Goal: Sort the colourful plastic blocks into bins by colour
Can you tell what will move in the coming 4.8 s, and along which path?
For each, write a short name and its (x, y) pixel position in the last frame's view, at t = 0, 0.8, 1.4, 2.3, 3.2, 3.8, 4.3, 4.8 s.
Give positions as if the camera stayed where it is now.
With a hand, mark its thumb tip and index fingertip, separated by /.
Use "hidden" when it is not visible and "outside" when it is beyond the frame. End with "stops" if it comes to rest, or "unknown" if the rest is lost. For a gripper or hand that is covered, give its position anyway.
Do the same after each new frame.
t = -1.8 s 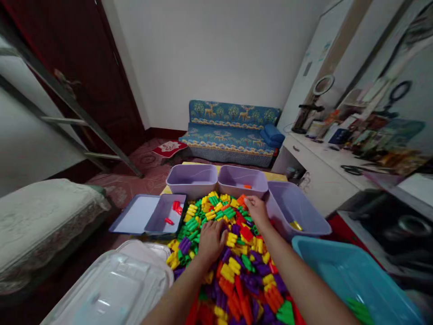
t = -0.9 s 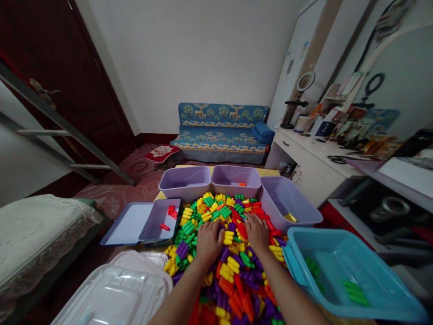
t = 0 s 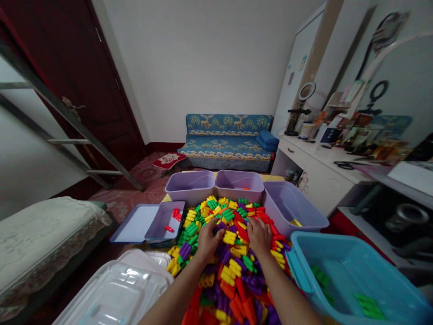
purple plastic block: (221, 227) (193, 191) hidden hidden hidden hidden hidden hidden
yellow plastic block: hidden hidden (210, 219) (210, 221) (180, 208) hidden hidden hidden
left hand: (223, 230)/(221, 219) (194, 191)/(191, 187) (191, 186)/(189, 184) (210, 225)/(210, 218) (181, 206)/(178, 203) (203, 222)/(201, 211) (237, 235)/(248, 219) (235, 228)/(240, 225)

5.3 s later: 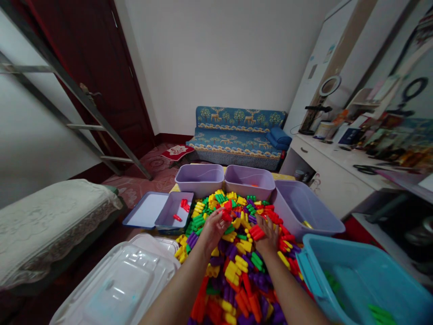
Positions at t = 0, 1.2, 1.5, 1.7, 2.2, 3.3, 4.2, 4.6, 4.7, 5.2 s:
red plastic block: (227, 212) (183, 204) (182, 210) (181, 214) (179, 223) stops
left hand: (225, 212)/(225, 209) (188, 209)/(187, 204) (178, 217)/(172, 215) (181, 217)/(177, 212) (201, 232)/(209, 218) (226, 246)/(243, 228) (236, 214)/(233, 218) (233, 220)/(233, 219) (232, 221)/(232, 219) (229, 216)/(231, 214)

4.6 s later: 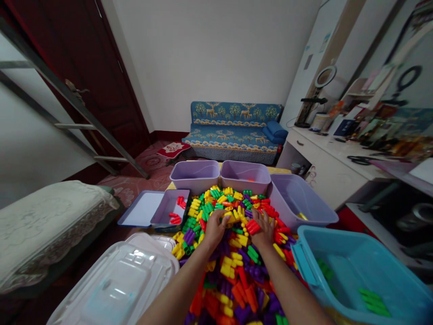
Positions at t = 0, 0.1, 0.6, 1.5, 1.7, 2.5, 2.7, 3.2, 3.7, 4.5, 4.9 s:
yellow plastic block: (228, 215) (227, 215) (227, 210) (291, 201) hidden hidden hidden hidden hidden hidden hidden
handful of green and yellow blocks: hidden hidden hidden hidden hidden hidden hidden (230, 221) (227, 204) hidden hidden
left hand: (229, 215)/(229, 215) (227, 216)/(228, 215) (224, 211)/(227, 209) (229, 223)/(226, 209) (229, 223)/(226, 209) (226, 225)/(232, 215) (211, 216)/(208, 211) (223, 221)/(216, 212) (233, 217)/(233, 205) (233, 232)/(231, 210) (225, 233)/(223, 222)
right hand: (250, 219)/(251, 210) (250, 220)/(251, 211) (234, 210)/(233, 204) (294, 202)/(289, 201) (270, 217)/(272, 212) (243, 219)/(243, 212) (260, 221)/(263, 224) (246, 224)/(254, 220) unknown

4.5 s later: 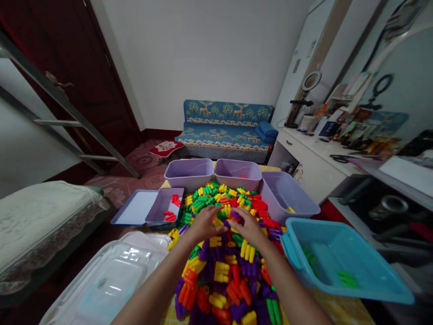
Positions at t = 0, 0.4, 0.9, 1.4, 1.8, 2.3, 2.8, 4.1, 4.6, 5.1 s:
green plastic block: hidden hidden hidden (240, 236) (240, 236) (239, 235) (301, 220) (327, 248) stops
left hand: (227, 225)/(225, 205) (219, 227)/(217, 217) (216, 228)/(220, 219) (215, 220)/(215, 216) (217, 227)/(213, 209) (218, 228)/(214, 209) (218, 229)/(214, 209) (216, 229)/(213, 210) (217, 217)/(213, 209) (221, 215)/(215, 206)
right hand: (230, 219)/(230, 207) (236, 231)/(236, 214) (233, 230)/(232, 217) (238, 218)/(237, 216) (247, 222)/(248, 216) (243, 240)/(238, 233) (296, 221)/(293, 218) (240, 218)/(241, 214) (225, 225)/(222, 214) (260, 201)/(258, 202)

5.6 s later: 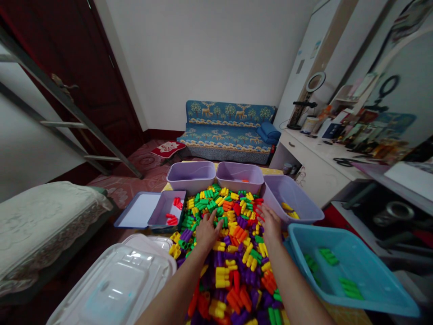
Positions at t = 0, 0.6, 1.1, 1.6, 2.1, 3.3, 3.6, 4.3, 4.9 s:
green plastic block: hidden hidden hidden hidden hidden hidden (238, 222) (305, 221) hidden
left hand: (221, 220)/(216, 210) (221, 210)/(218, 207) (222, 193)/(220, 190) (223, 205)/(221, 197) (222, 219)/(222, 211) (227, 223)/(231, 218) (231, 238)/(229, 221) (231, 234)/(228, 222) (231, 234)/(227, 221)
right hand: (262, 207)/(261, 204) (235, 226)/(235, 218) (235, 227)/(234, 220) (235, 227)/(235, 221) (235, 227)/(236, 220) (237, 227)/(231, 219) (240, 225)/(238, 220) (302, 225)/(296, 223) (256, 218)/(260, 212)

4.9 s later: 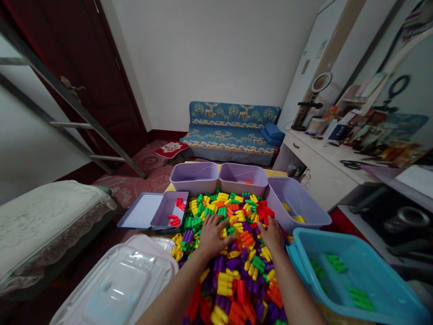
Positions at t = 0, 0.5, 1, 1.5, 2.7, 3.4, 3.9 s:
yellow plastic block: hidden hidden (233, 223) (287, 199) (291, 212) stops
left hand: (234, 237)/(230, 224) (235, 240)/(226, 211) (234, 239)/(228, 214) (234, 237)/(228, 215) (209, 220)/(213, 212) (216, 225)/(219, 225) (237, 228)/(244, 221)
right hand: (260, 222)/(264, 215) (239, 224)/(242, 213) (236, 225)/(231, 218) (281, 201)/(283, 203) (247, 223)/(249, 214) unknown

